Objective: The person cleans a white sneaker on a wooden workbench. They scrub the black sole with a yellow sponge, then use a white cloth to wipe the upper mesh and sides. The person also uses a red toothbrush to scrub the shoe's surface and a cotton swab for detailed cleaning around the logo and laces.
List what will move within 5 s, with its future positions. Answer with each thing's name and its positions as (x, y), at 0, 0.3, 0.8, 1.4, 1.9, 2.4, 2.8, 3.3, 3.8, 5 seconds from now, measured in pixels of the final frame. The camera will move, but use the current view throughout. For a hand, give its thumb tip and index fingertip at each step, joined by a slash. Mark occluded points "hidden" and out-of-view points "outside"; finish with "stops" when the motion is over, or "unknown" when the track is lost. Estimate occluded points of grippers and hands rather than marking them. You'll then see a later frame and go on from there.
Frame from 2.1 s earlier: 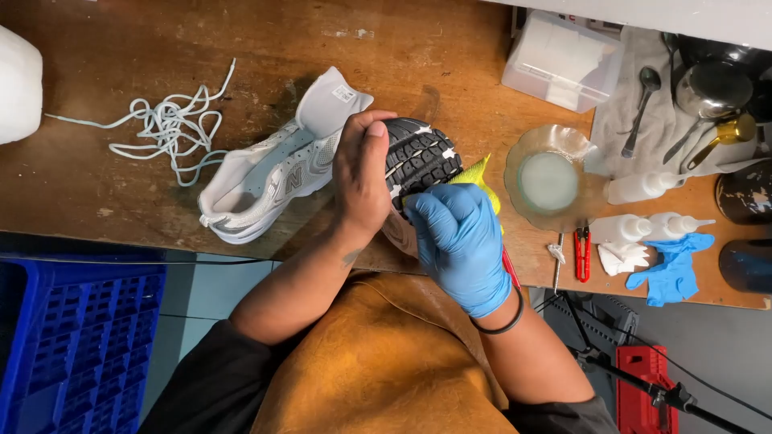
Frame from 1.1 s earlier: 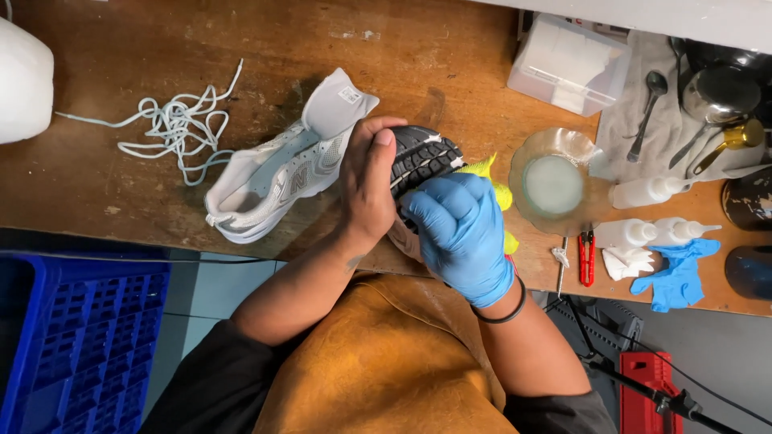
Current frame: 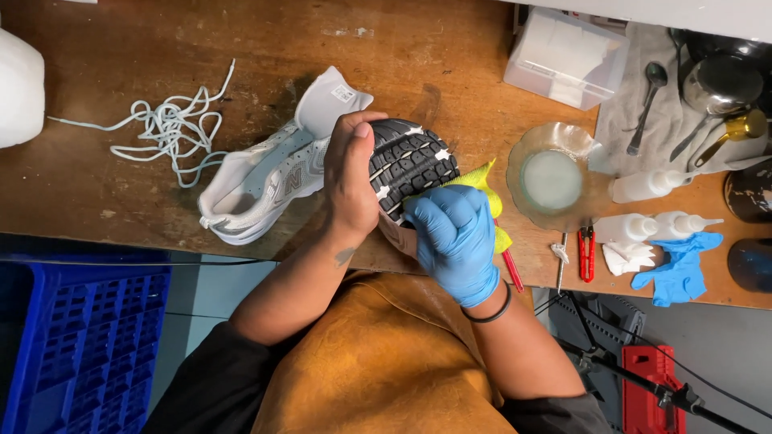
white sneaker with black sole: (408, 178) (406, 183) (412, 194) (415, 194) (412, 192) (401, 186) (403, 186) (404, 173) (401, 178) (397, 175)
yellow microfiber cloth: (484, 193) (469, 170) (471, 264) (460, 209) (450, 162) (460, 160) (467, 159) (483, 191) (468, 176) (463, 182)
left hand: (367, 131)/(390, 120) (357, 129)/(379, 118) (364, 138)/(388, 125) (382, 147)/(402, 129) (365, 132)/(390, 119) (347, 120)/(371, 114) (354, 124)/(375, 114) (357, 123)/(377, 115) (343, 125)/(364, 120) (339, 118)/(361, 114)
right hand: (414, 209)/(410, 208) (427, 203)/(421, 203) (466, 159)/(462, 161) (442, 176)/(437, 175) (460, 163)/(457, 163) (443, 189)/(438, 191) (441, 184)/(440, 188) (406, 217)/(402, 219) (427, 210)/(423, 215) (429, 206)/(425, 211)

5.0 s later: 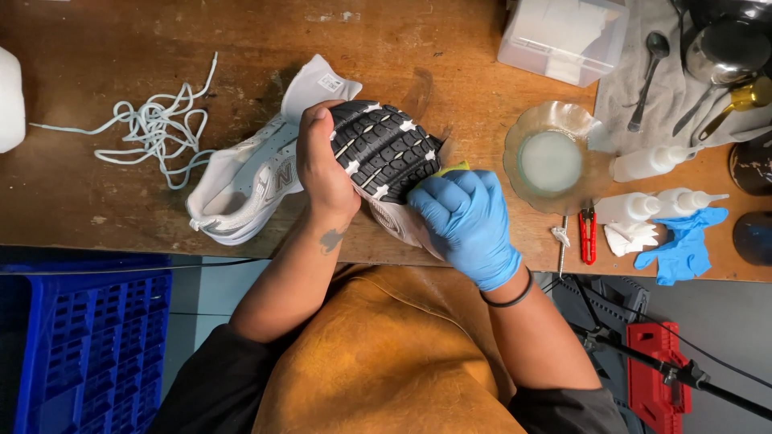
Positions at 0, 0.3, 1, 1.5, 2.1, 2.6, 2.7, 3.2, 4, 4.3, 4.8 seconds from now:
white sneaker with black sole: (386, 166) (386, 166) (384, 175) (383, 176) (386, 181) (384, 178) (380, 174) (379, 174) (378, 179) (372, 180) (412, 167)
yellow microfiber cloth: (454, 170) (453, 164) hidden hidden (472, 166) (461, 169) (459, 170) (471, 275) (468, 237) (440, 187) (449, 220)
left hand: (321, 109)/(344, 104) (325, 113)/(347, 109) (322, 112)/(347, 105) (319, 114)/(345, 106) (327, 119)/(353, 108) (323, 116)/(348, 107) (321, 113)/(346, 107) (311, 114)/(332, 107) (305, 120)/(328, 111) (302, 128)/(325, 118) (259, 166)/(277, 140)
right hand: (420, 197)/(416, 203) (416, 209)/(413, 206) (423, 182)/(416, 182) (434, 190)/(433, 193) (430, 188)/(426, 191) (423, 199)/(423, 203) (425, 206)/(423, 212) (438, 204)/(441, 214) (450, 200)/(455, 206) (418, 213)/(422, 210) (575, 154)/(561, 154)

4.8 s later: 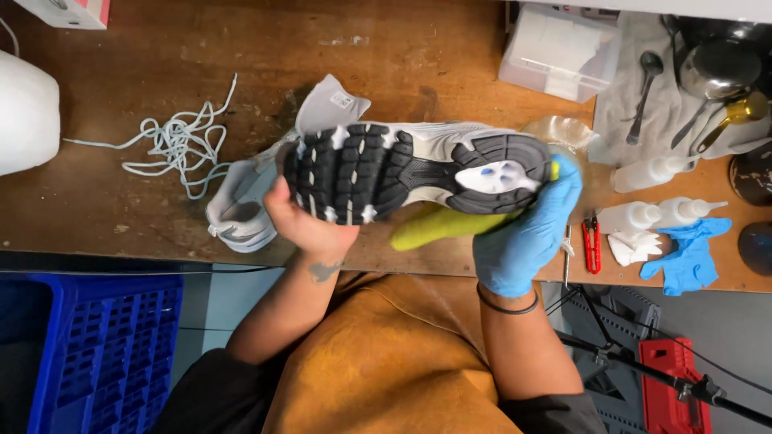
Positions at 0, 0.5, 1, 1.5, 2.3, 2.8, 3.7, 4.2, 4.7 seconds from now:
white sneaker with black sole: (416, 171) (421, 163) (397, 181) (388, 149) (398, 166) (397, 175) (383, 180) (377, 206) (378, 235)
yellow microfiber cloth: (452, 223) (488, 97) (474, 135) (473, 135) (415, 191) (414, 228) (422, 200) (416, 211) (432, 227)
left hand: (275, 171)/(291, 147) (413, 240)/(387, 206) (395, 130)/(463, 104) (364, 97)/(418, 98) (363, 111)/(401, 100) (376, 127)/(423, 115) (331, 123)/(388, 113) (329, 166)/(386, 140) (393, 230)/(385, 168)
right hand: (570, 158)/(558, 159) (483, 133)/(506, 105) (457, 147)/(465, 120) (407, 188)/(386, 182) (400, 189)/(401, 183) (414, 160)/(413, 156) (432, 163)/(434, 165) (422, 186)/(424, 182) (439, 204)/(438, 206)

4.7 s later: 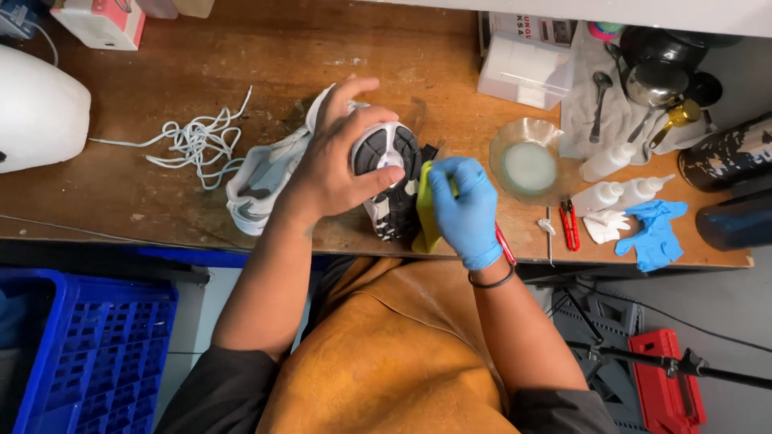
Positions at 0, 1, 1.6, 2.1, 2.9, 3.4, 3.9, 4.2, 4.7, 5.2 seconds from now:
white sneaker with black sole: (388, 178) (398, 170) (395, 160) (405, 154) (381, 148) (403, 153) (396, 148) stops
yellow microfiber cloth: (428, 207) (457, 140) stops
red toothbrush: (503, 244) (484, 210) (491, 219) stops
small white cotton wad: (546, 225) (546, 225) (533, 227) (520, 229) (521, 224) (681, 187) (647, 180) (703, 175) (676, 173) (639, 180)
left hand: (401, 172)/(394, 121) (383, 201)/(382, 143) (382, 204)/(372, 137) (402, 201)/(377, 164) (346, 184)/(333, 177) (392, 194)/(359, 162) (391, 191)/(361, 150) (389, 188)/(359, 146) stops
right hand: (436, 171)/(435, 173) (511, 236)/(505, 229) (543, 226)/(544, 229) (521, 226)/(516, 222) (520, 221)/(521, 221) (687, 194)/(682, 182) (653, 187)/(641, 181) (705, 179)/(702, 173) (678, 181)/(678, 170) (640, 185)/(643, 185)

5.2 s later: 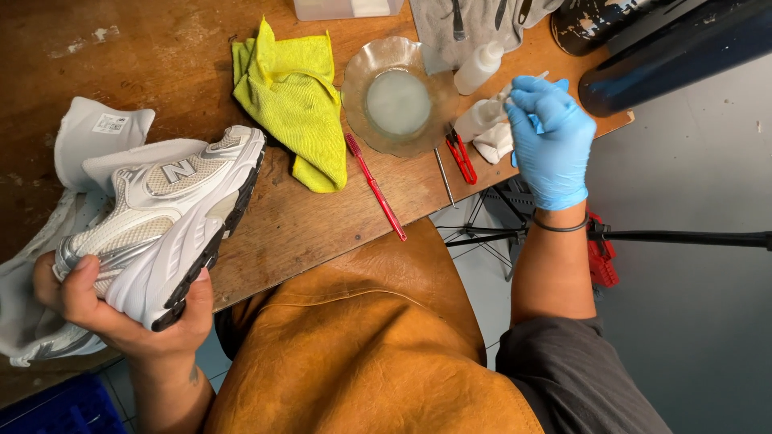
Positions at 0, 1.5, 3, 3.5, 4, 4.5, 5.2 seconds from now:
white sneaker with black sole: (166, 221) (164, 226) (178, 240) (201, 249) (215, 258) (214, 255) (214, 252)
small white cotton wad: (507, 100) (614, 83) (501, 95) (305, 272) (263, 316) (253, 309) (247, 291)
translucent squeeze bottle: (480, 119) (523, 114) (451, 129) stops
left hand: (200, 274)/(94, 260) (197, 276)/(89, 266) (201, 301)/(145, 275) (240, 296)/(191, 299) (253, 300)/(216, 298) (261, 293)/(216, 292) (260, 292)/(208, 291)
right hand: (509, 103)/(512, 106) (594, 85)/(605, 99) (508, 93)/(501, 91) (307, 273)/(308, 273) (299, 304)/(266, 313) (267, 298)/(259, 312) (267, 273)/(254, 291)

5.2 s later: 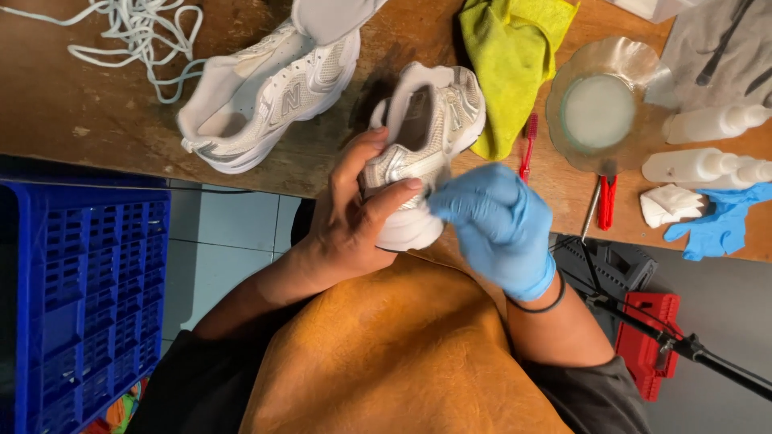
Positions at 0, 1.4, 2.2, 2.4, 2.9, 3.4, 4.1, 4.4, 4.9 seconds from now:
white sneaker with black sole: (422, 151) (424, 147) (414, 144) (419, 143) (405, 143) (405, 145) (408, 144) (396, 143) (374, 148)
small white cotton wad: (426, 203) (413, 239) (481, 181) (454, 198) (437, 187) (439, 198) (434, 190) (435, 176) (422, 167)
left hand: (422, 209)/(411, 183) (413, 204)/(418, 181) (407, 199)/(397, 156) (411, 199)/(394, 158) (396, 200)/(394, 157) (388, 200)/(401, 164) (398, 203)/(397, 163) (383, 200)/(370, 157) (352, 210)/(332, 155)
right hand: (454, 197)/(433, 206) (437, 233)/(427, 240) (483, 171)/(491, 177) (450, 197)/(456, 198) (439, 197)/(436, 196) (443, 190)/(444, 190) (443, 187)/(443, 190) (441, 169)/(443, 182) (423, 173)/(434, 162)

